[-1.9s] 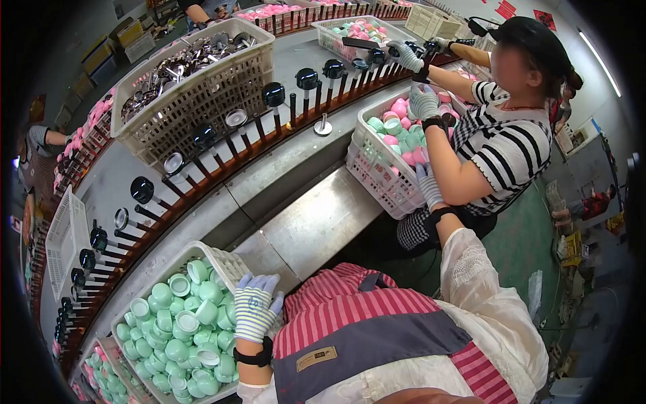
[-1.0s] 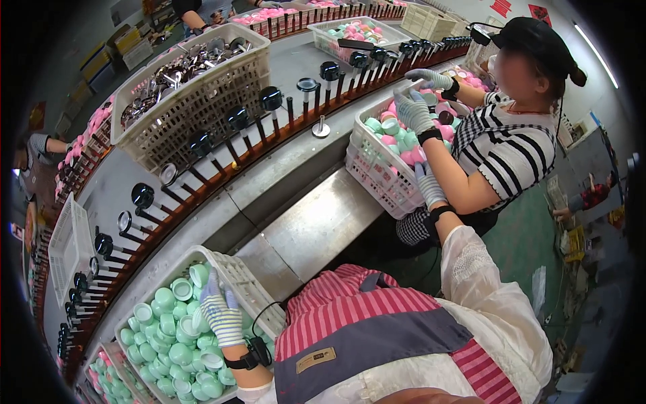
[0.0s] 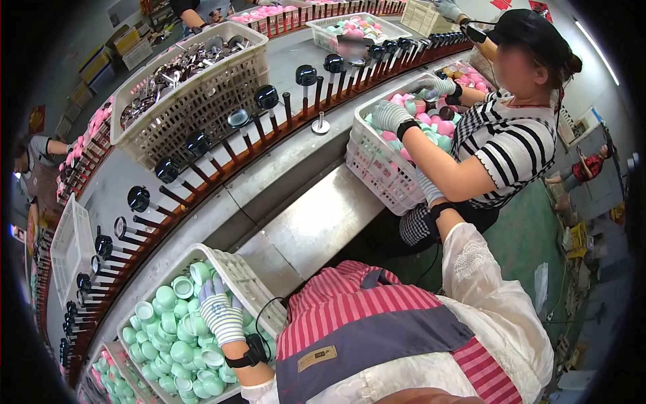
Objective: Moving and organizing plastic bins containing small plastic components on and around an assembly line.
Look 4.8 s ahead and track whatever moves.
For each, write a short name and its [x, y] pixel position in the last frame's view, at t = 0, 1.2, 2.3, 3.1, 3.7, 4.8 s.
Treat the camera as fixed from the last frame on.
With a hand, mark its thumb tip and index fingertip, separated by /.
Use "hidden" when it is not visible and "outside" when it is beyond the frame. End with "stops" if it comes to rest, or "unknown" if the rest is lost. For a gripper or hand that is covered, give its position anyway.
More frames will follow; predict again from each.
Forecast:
mint green plastic cap: hidden hidden [260, 324] [259, 334] [264, 339] [266, 341]
left hand: [237, 298]/[217, 279] [226, 291]/[213, 276] [272, 329]/[246, 311] [269, 328]/[238, 331] [274, 332]/[244, 335] [276, 334]/[246, 336]
right hand: [418, 160]/[423, 155] [416, 155]/[421, 156] [443, 164]/[433, 150] [403, 181]/[410, 159] [411, 177]/[409, 165] [415, 175]/[412, 173]

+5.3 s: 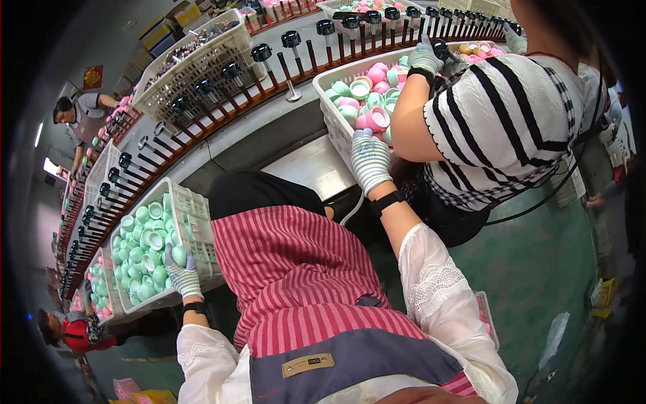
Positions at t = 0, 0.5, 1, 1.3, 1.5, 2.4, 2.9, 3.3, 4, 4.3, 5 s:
mint green plastic cap: [180, 257] [178, 255] [177, 258] [173, 256] [175, 257] [183, 173] [230, 169] [219, 158] [219, 168] [223, 161] [220, 163]
left hand: [188, 252]/[168, 245] [187, 252]/[167, 246] [185, 255]/[166, 247] [182, 255]/[165, 249] [183, 255]/[166, 250] [194, 173]/[178, 156] [237, 172]/[228, 155] [229, 162]/[220, 144] [227, 171]/[219, 158] [231, 165]/[224, 150] [227, 168]/[220, 152]

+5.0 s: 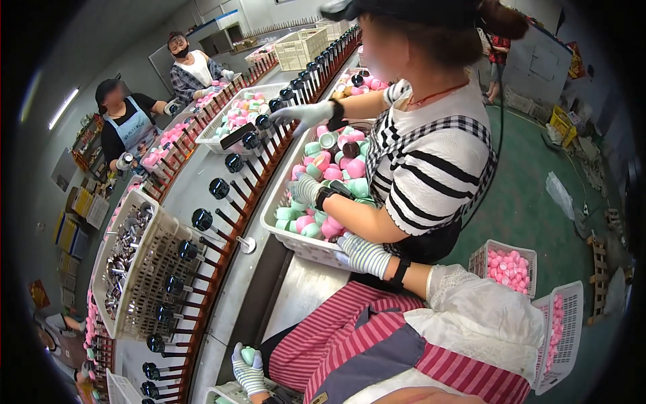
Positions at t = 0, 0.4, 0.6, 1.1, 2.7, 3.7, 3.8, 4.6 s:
mint green plastic cap: [248, 355] [247, 362] [252, 362] [269, 369] stops
left hand: [258, 354]/[239, 346] [257, 359]/[240, 354] [261, 360]/[244, 356] [279, 368]/[263, 360] [279, 367]/[267, 359] [282, 373]/[264, 358] stops

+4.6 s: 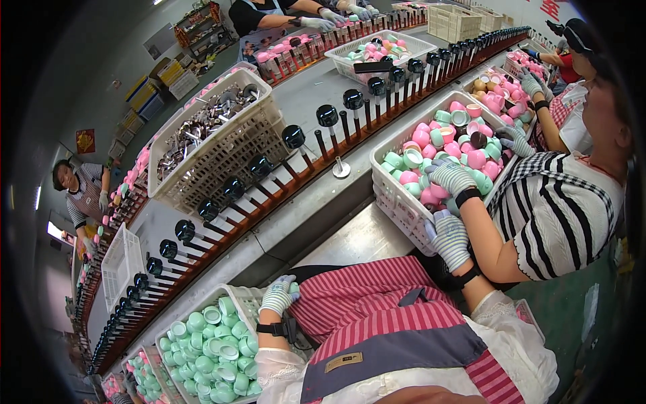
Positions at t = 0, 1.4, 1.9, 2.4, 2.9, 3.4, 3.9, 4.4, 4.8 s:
right hand: [428, 224]/[436, 223] [427, 223]/[436, 222] [427, 225]/[437, 223] [428, 224]/[437, 223] [425, 224]/[434, 222] [427, 227]/[436, 227] [439, 233]/[448, 234] [437, 231]/[446, 232] [432, 227]/[442, 228]

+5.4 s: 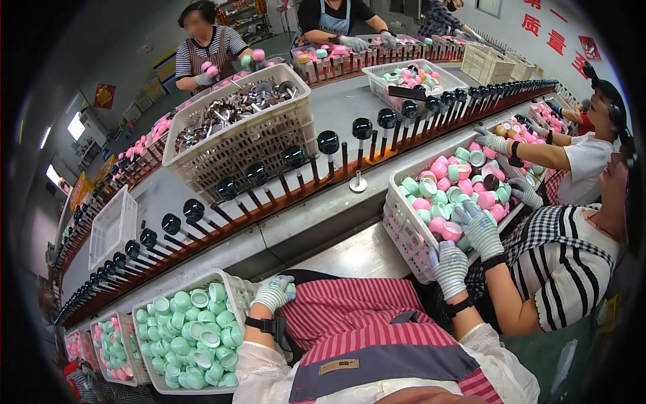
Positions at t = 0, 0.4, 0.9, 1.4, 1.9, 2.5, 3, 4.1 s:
mint green plastic cap: [290, 289] [290, 289] [290, 289] [289, 289] [289, 287] [289, 286] [292, 274] [291, 280]

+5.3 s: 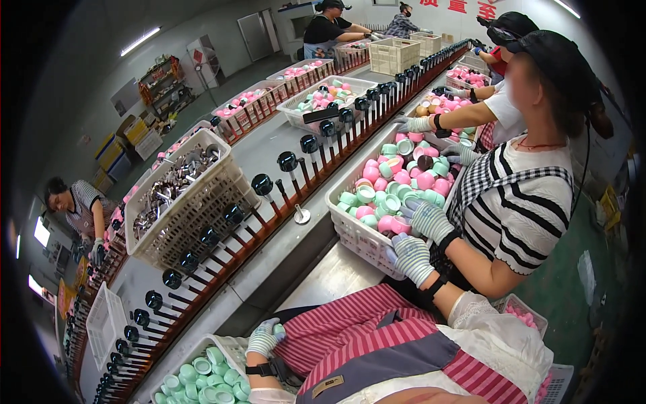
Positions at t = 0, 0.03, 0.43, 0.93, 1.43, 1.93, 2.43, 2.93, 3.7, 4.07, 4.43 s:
mint green plastic cap: [279, 329] [279, 330] [279, 333] [288, 342] [291, 343] [294, 341] [293, 341] [292, 342] [292, 343] [295, 343] [290, 334]
left hand: [283, 336]/[277, 320] [283, 336]/[277, 320] [284, 339]/[277, 323] [292, 346]/[285, 332] [296, 348]/[289, 333] [301, 348]/[291, 333] [298, 346]/[292, 333] [296, 348]/[289, 333] [296, 349]/[290, 334] [300, 349]/[293, 335] [292, 337]/[289, 325]
right hand: [388, 251]/[398, 248] [388, 251]/[398, 248] [387, 253]/[396, 249] [396, 258]/[405, 255] [400, 259]/[410, 258] stops

